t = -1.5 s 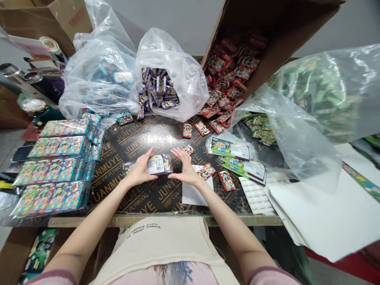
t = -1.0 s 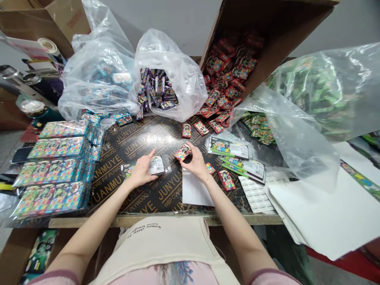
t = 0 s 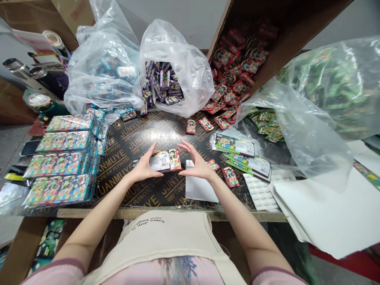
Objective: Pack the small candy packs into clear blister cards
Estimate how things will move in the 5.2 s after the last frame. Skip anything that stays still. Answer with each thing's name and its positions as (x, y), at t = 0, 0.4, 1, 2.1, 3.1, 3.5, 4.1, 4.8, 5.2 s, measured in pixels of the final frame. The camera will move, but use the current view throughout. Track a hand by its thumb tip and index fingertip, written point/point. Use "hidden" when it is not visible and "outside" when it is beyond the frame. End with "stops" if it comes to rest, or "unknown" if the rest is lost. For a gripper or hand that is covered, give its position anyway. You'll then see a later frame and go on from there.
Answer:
clear sleeve with green printed card: (154, 163) (149, 163) (140, 164) (140, 164) (164, 161) (159, 161) (167, 157) (142, 167) (142, 167)
green candy packs: hidden hidden hidden hidden hidden hidden (215, 135) (164, 151) (171, 147)
left hand: (164, 175)/(156, 141) (164, 170)/(160, 145) (171, 159)/(172, 158) (174, 159)/(167, 150) (164, 168)/(162, 143) (165, 167)/(168, 152) (178, 158)/(174, 147) (161, 150)/(159, 144) (166, 148)/(166, 141)
right hand: (178, 173)/(181, 142) (180, 167)/(183, 141) (169, 172)/(171, 144) (170, 171)/(178, 144) (176, 163)/(177, 148) (256, 127)/(279, 129) (219, 145)/(225, 128) (180, 149)/(184, 136) (167, 159)/(176, 137)

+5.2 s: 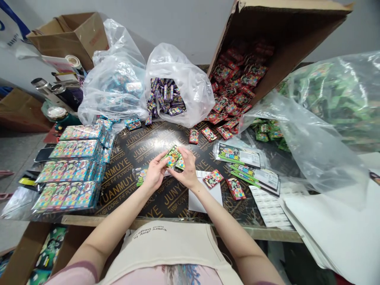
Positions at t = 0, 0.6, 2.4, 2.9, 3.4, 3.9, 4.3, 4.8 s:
clear sleeve with green printed card: (141, 178) (156, 173) outside outside outside (175, 235) (171, 219) (162, 219)
green candy packs: (173, 157) (181, 165) hidden hidden hidden hidden hidden hidden
left hand: (168, 157)/(168, 150) (163, 183)/(164, 154) (162, 202)/(162, 194) (161, 209)/(162, 209) (168, 215)/(172, 213) (164, 203)/(167, 206) (166, 186)/(169, 187) (166, 184)/(166, 186)
right hand: (169, 168)/(178, 147) (181, 174)/(182, 156) (173, 201)/(174, 200) (175, 206)/(171, 204) (179, 212)/(178, 212) (199, 172)/(197, 168) (198, 174)/(196, 177) (185, 173)/(188, 175)

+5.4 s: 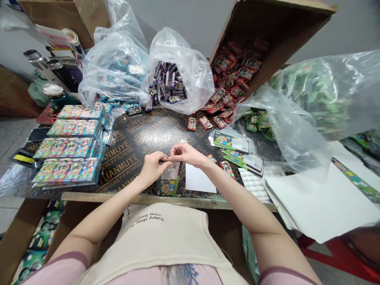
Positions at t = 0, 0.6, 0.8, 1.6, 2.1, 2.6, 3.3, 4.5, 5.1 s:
clear sleeve with green printed card: (169, 178) (141, 164) (138, 168) (168, 172) (168, 172) (170, 174) (167, 176) (142, 155) (132, 124)
left hand: (173, 162)/(168, 163) (155, 184)/(167, 170) (160, 177)/(163, 171) (165, 153)/(162, 152) (167, 155)/(164, 154) (169, 160)/(169, 160) (167, 161)/(165, 161) (144, 161)/(151, 151) (142, 132)/(141, 125)
right hand: (166, 160)/(171, 159) (189, 155)/(189, 156) (190, 155)/(189, 158) (188, 156)/(185, 156) (188, 149)/(193, 142) (176, 159)/(173, 152) (165, 158)/(171, 158) (179, 145)/(177, 144) (217, 148)/(218, 138)

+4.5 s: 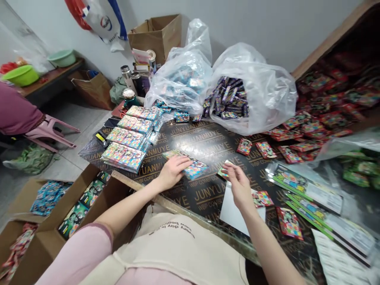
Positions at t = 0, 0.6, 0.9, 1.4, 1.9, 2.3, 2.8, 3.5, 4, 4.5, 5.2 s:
clear sleeve with green printed card: (186, 165) (173, 131) (177, 129) stops
clear sleeve with green printed card: (306, 188) (306, 188) (303, 186) (218, 172) (205, 178) (205, 173) (207, 171) (217, 186) (211, 188) (205, 191) (202, 192)
left hand: (183, 170)/(193, 163) (184, 140)/(184, 133) (193, 141)/(190, 131) (225, 162)/(219, 151) (214, 174)/(220, 171) (212, 165)/(213, 169) (208, 159)/(200, 169) (218, 180)/(219, 174) (214, 167)/(213, 171) (206, 171)/(208, 168) (206, 177)/(206, 176)
right hand: (227, 167)/(222, 164) (276, 186)/(282, 174) (297, 195)/(294, 178) (226, 179)/(217, 167) (212, 173)/(218, 170) (220, 162)/(229, 149) (212, 178)/(207, 169) (236, 166)/(226, 164) (233, 175)/(234, 170) (217, 175)/(216, 172) (215, 182)/(214, 178)

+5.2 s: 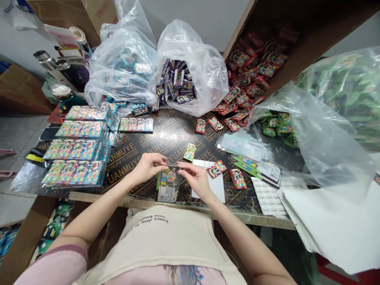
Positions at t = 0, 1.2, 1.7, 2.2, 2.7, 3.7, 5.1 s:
clear sleeve with green printed card: (169, 184) (154, 170) (152, 171) (150, 169) (151, 165) stops
blue candy packs: (140, 109) (151, 148) (182, 153) (178, 165) hidden hidden hidden
purple candy packs: hidden hidden hidden hidden hidden (182, 100) (184, 150)
left hand: (169, 168)/(168, 168) (153, 149)/(153, 151) (163, 181)/(167, 164) (164, 181)/(166, 150) (165, 176)/(163, 145) (172, 176)/(173, 155) (170, 168)/(168, 145)
right hand: (178, 170)/(177, 166) (163, 150)/(152, 141) (176, 165)/(184, 145) (177, 178)/(177, 158) (172, 175)/(174, 156) (178, 108)/(183, 90) (180, 159)/(181, 141)

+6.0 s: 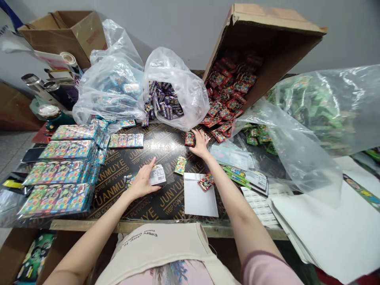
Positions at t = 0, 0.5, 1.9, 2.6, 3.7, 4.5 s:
clear sleeve with green printed card: (147, 178) (144, 175) (143, 179) (148, 180) (161, 199) (162, 200)
green candy pack: (180, 165) (180, 165) (168, 178) (164, 172) hidden hidden
red candy pack: (190, 139) (180, 146) hidden hidden hidden hidden
left hand: (158, 186)/(155, 157) (155, 182)/(148, 154) (155, 188)/(155, 161) (158, 190)/(149, 158) (157, 173)/(156, 168) (159, 179)/(159, 179)
right hand: (189, 148)/(191, 132) (177, 156)/(176, 137) (172, 188)/(162, 166) (166, 186)/(167, 159) (173, 173)/(176, 166) (169, 178)/(170, 178)

